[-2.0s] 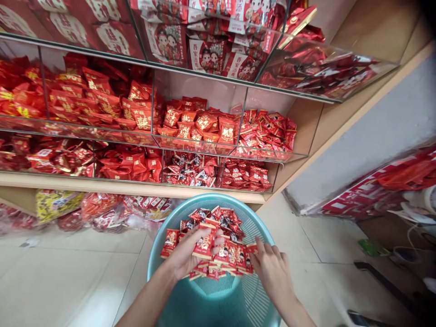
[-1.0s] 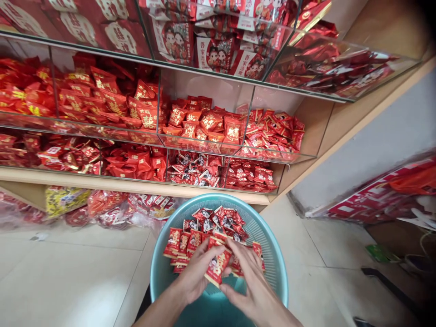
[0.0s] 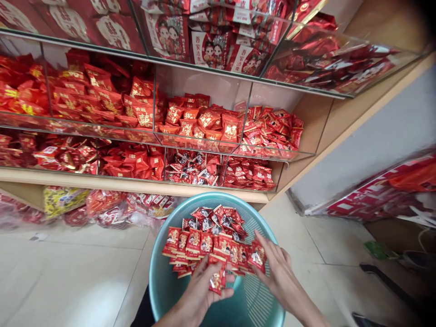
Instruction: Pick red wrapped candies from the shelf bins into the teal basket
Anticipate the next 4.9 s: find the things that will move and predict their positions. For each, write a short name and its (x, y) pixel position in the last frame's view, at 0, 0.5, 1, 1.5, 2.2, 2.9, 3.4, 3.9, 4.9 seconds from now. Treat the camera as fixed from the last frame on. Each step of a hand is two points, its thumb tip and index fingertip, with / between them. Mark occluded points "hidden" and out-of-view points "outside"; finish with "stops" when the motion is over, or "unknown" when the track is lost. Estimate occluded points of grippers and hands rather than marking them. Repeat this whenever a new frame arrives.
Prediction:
red candy packets with gold edges: (217, 275) (215, 270) (218, 273) (222, 274) (204, 239) (211, 242) (212, 245) (212, 246) hidden
left hand: (223, 261)/(223, 260) (219, 259)/(218, 256) (222, 260)/(221, 256) (218, 255)/(218, 251) (202, 231)/(202, 229) (209, 232)/(209, 219) (212, 235)/(212, 221) (209, 237)/(210, 227) (217, 263)/(230, 245)
right hand: (258, 264)/(256, 233) (248, 265)/(241, 234) (222, 294)/(223, 249) (226, 288)/(225, 248) (239, 263)/(238, 231) (242, 269)/(237, 235) (242, 269)/(239, 237) (239, 266)/(239, 236) (235, 267)/(232, 242)

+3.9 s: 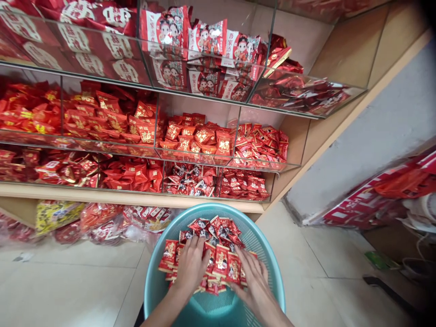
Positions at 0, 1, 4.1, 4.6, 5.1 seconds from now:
left hand: (206, 249)/(207, 239) (214, 277)/(228, 257) (194, 249)/(191, 244) unknown
right hand: (237, 279)/(236, 247) (233, 280)/(229, 254) (211, 204)/(206, 194) (206, 177)/(200, 168) (199, 186)/(197, 171)

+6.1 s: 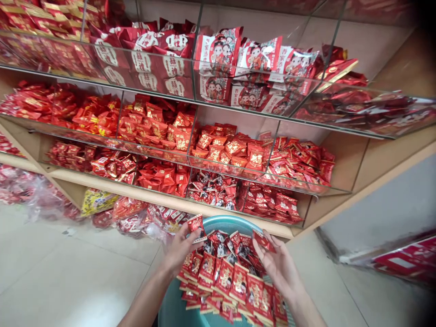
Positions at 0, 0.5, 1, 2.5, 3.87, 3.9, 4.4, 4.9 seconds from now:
small red and white wrapped candy: (196, 226) (236, 236) (246, 244) hidden hidden hidden hidden hidden
small red and white wrapped candy: (263, 242) (274, 252) (275, 251) (271, 261) hidden hidden hidden hidden
red candy packet with gold edges: hidden hidden hidden hidden hidden hidden outside (224, 326)
left hand: (200, 229)/(197, 226) (241, 241)/(235, 238) (247, 249)/(244, 240) (276, 260)/(267, 259) (194, 211)/(193, 210) (194, 210)/(192, 209) (229, 254)/(233, 258) outside
right hand: (271, 236)/(265, 230) (272, 250)/(278, 235) (273, 245)/(283, 226) (271, 280)/(268, 243) (268, 270)/(256, 242) (268, 271)/(256, 242) (273, 275)/(267, 243) (273, 295)/(266, 268)

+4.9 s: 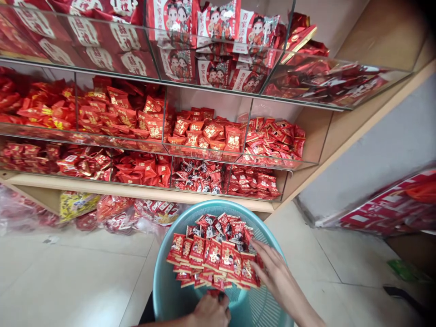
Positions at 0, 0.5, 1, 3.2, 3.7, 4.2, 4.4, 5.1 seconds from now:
red candy packet with gold edges: (215, 295) (219, 285) (226, 267) hidden hidden hidden hidden hidden
left hand: (227, 314)/(229, 315) (213, 315)/(215, 313) (225, 264)/(233, 270) (207, 183)/(198, 181) (210, 181)/(205, 179) (222, 216)/(216, 209) (223, 218)/(218, 206) (203, 211)/(203, 205)
right hand: (254, 262)/(248, 241) (256, 268)/(250, 249) (235, 275)/(228, 261) unknown

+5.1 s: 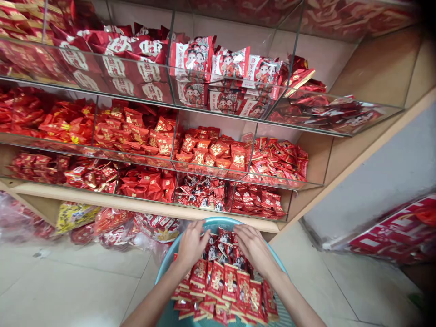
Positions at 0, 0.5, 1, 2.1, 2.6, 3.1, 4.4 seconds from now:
small red and white wrapped candy: hidden hidden hidden (228, 232) (229, 243) (225, 241) (237, 241)
left hand: (207, 230)/(207, 223) (171, 258)/(171, 249) (172, 258)/(171, 249) (173, 261)/(171, 249) (173, 260)/(170, 249) (172, 260)/(170, 248) (230, 252)/(230, 250)
right hand: (238, 237)/(231, 230) (219, 190)/(216, 188) (220, 191)/(217, 193) (233, 233)/(226, 229) (230, 238)/(234, 245) (222, 242)/(228, 247) (238, 249)/(237, 249)

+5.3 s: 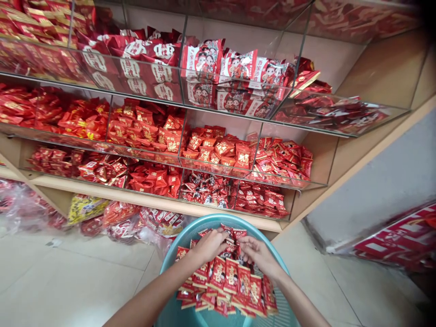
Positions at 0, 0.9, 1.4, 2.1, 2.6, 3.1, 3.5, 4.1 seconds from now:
left hand: (230, 245)/(230, 244) (175, 250)/(175, 241) (175, 252)/(174, 240) (174, 253)/(174, 241) stops
right hand: (239, 243)/(238, 242) (218, 201)/(221, 187) (218, 201)/(220, 188) (214, 199)/(220, 189) (218, 198)/(220, 182) (212, 233)/(214, 219) (211, 215)/(217, 209) (212, 200)/(221, 194)

